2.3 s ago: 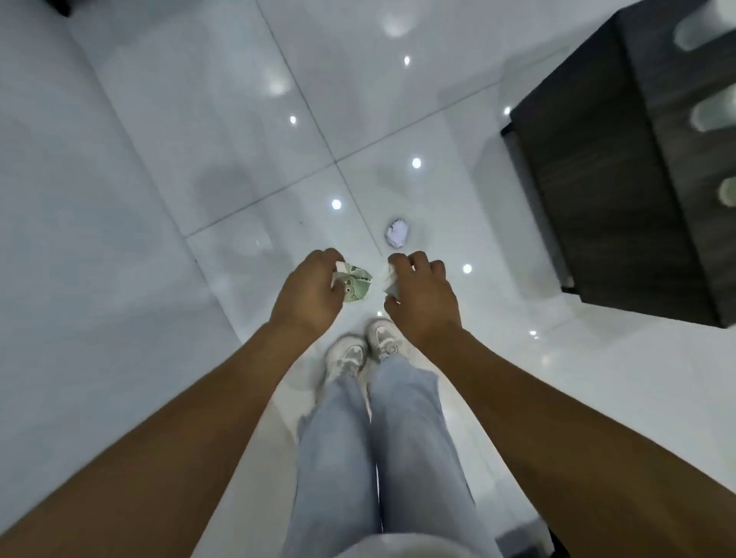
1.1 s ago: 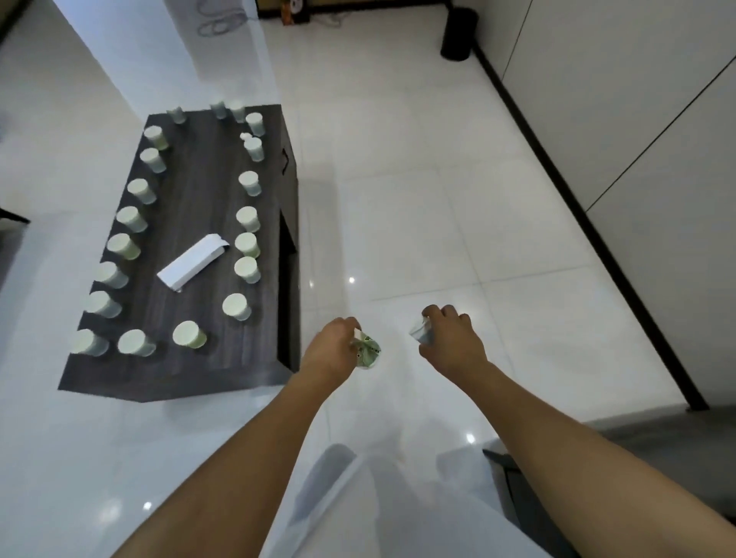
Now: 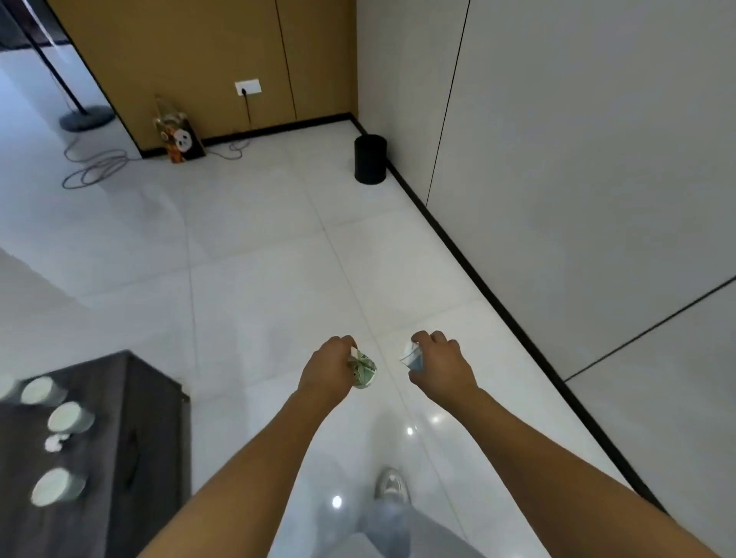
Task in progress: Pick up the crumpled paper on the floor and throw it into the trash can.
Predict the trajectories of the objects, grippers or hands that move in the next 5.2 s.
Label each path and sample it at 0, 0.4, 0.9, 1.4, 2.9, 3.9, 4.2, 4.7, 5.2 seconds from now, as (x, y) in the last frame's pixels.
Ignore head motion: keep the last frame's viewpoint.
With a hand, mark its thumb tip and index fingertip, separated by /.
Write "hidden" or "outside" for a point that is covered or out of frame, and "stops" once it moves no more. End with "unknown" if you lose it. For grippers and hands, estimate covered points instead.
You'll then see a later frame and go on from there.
crushed green paper cup: (362, 368) (350, 231) (341, 132) (354, 85) (360, 88) (366, 86) hidden hidden hidden
crushed blue and white paper cup: (412, 357) (393, 224) (372, 137) (376, 88) (369, 97) hidden hidden hidden hidden
left hand: (342, 360)/(353, 354) (336, 227)/(344, 226) (331, 130)/(337, 131) (347, 84)/(350, 85) (354, 93)/(355, 94) (357, 85)/(353, 89) (340, 67)/(337, 73) (320, 74)/(318, 83) (340, 127)/(342, 140)
right hand: (415, 368)/(416, 340) (395, 230)/(395, 215) (373, 140)/(373, 131) (377, 89)/(377, 83) (369, 97)/(369, 95) (363, 88)/(362, 89) (347, 69)/(341, 71) (323, 73)/(314, 78) (330, 124)/(321, 133)

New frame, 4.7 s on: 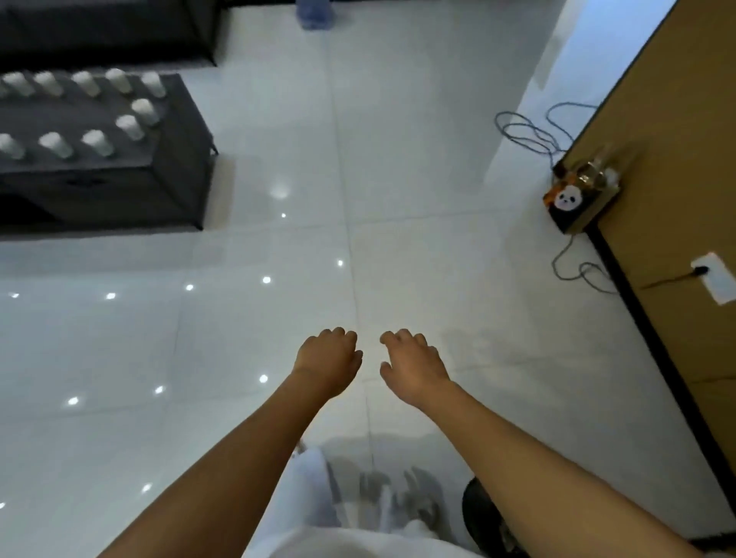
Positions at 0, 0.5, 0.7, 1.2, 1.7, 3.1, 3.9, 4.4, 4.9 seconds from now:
left hand: (361, 345)/(350, 339) (15, 327)/(17, 332) outside outside outside outside outside outside outside
right hand: (387, 357)/(384, 336) (74, 317)/(75, 300) (17, 299)/(19, 286) outside outside outside outside outside outside

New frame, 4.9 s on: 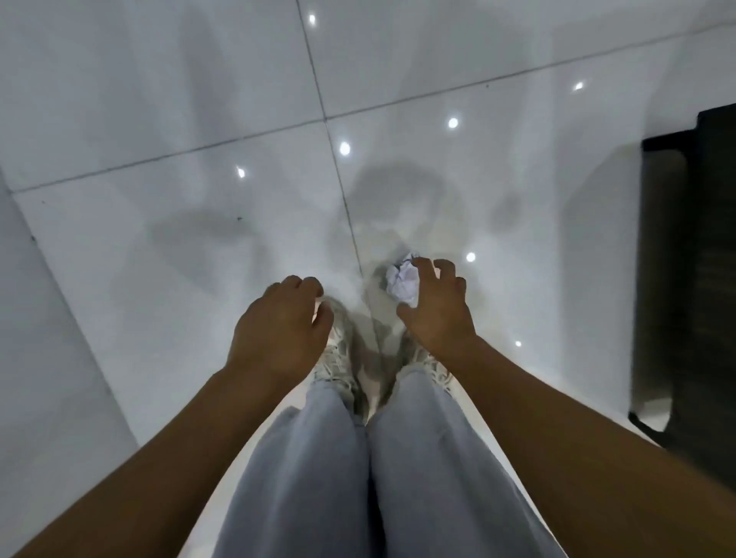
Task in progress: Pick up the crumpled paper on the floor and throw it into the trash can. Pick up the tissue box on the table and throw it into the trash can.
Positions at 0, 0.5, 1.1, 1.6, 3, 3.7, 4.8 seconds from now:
crumpled pale purple paper ball: (404, 281) (386, 285) (588, 247) hidden hidden hidden hidden
left hand: (326, 289)/(323, 281) (361, 272)/(359, 263) unknown
right hand: (401, 299)/(416, 257) (371, 299)/(388, 252) unknown

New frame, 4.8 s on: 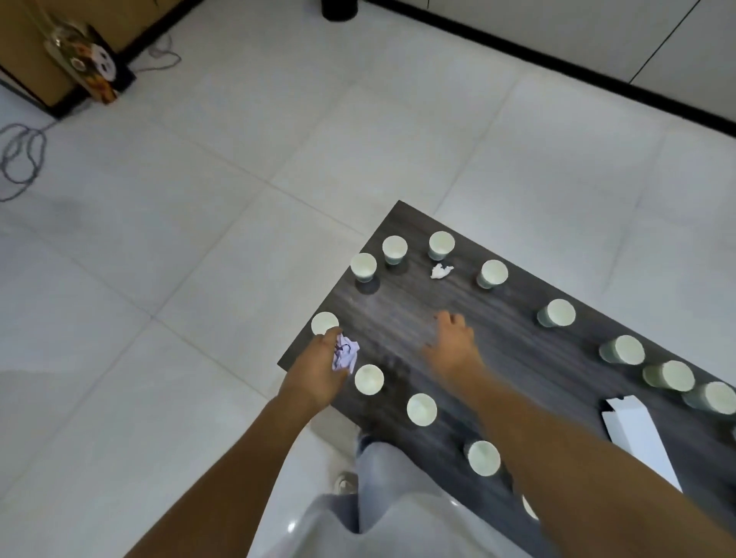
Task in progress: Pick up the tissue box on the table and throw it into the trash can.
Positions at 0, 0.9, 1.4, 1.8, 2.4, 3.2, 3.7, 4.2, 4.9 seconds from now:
crumpled pale purple paper ball: (345, 353) (381, 292) (363, 275) (229, 212) (146, 94) outside outside outside outside
small white tissue scrap: (442, 272) (444, 269) (416, 285) (315, 227) (216, 121) outside outside outside outside
left hand: (355, 357)/(343, 335) (380, 303)/(378, 291) (371, 286)/(368, 273) (243, 230)/(246, 216) (167, 115)/(163, 107) outside outside outside outside
right hand: (426, 343)/(437, 317) (430, 279)/(437, 267) (414, 284)/(415, 277) (310, 230)/(315, 220) (212, 122)/(215, 114) outside outside outside outside

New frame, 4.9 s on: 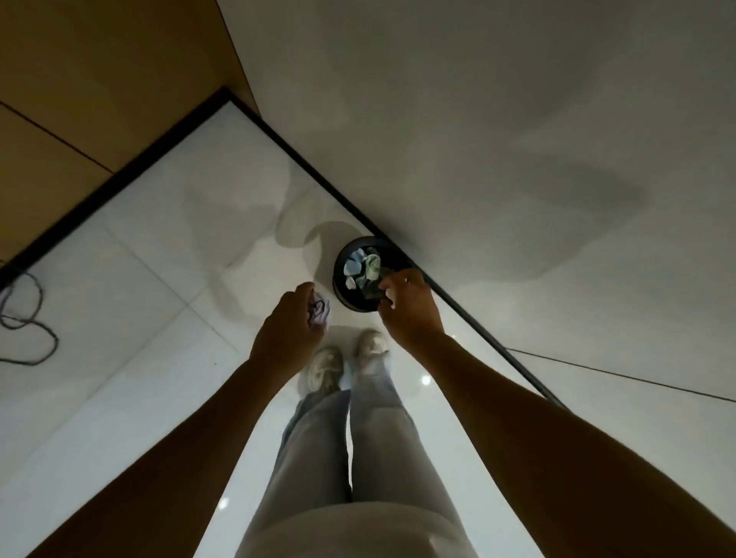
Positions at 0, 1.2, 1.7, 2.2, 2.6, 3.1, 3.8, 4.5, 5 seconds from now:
crumpled pale purple paper ball: (317, 309) hidden (424, 334) hidden hidden hidden hidden hidden hidden
left hand: (326, 319)/(312, 285) (391, 283)/(392, 259) (537, 410)/(548, 380) outside outside outside outside outside outside
right hand: (387, 300)/(382, 282) (414, 299)/(421, 275) (550, 464)/(577, 435) outside outside outside outside outside outside

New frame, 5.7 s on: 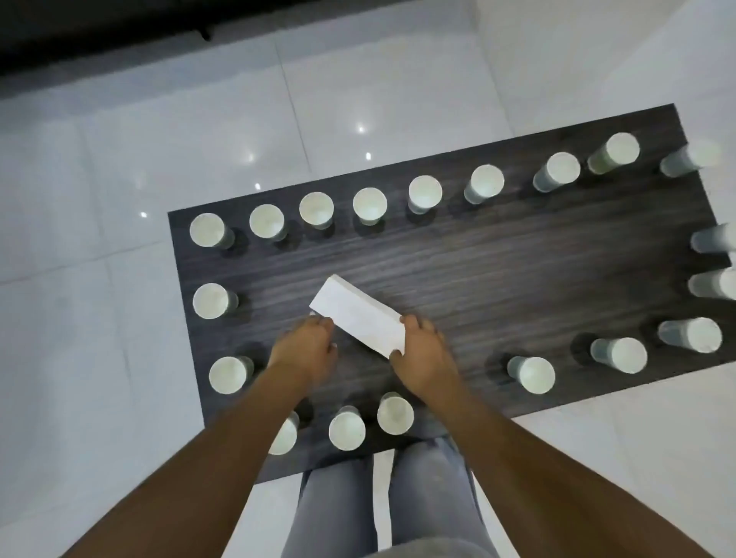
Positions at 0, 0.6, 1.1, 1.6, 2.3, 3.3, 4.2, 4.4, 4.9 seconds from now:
long white tissue box: (361, 316) (362, 317) (419, 330) outside outside outside outside outside outside
left hand: (333, 338)/(328, 324) (323, 321)/(324, 308) (364, 339)/(365, 325) (702, 524)/(683, 485) outside outside outside outside outside
right hand: (397, 350)/(403, 320) (359, 339)/(375, 297) (402, 352)/(437, 318) outside outside outside outside outside outside

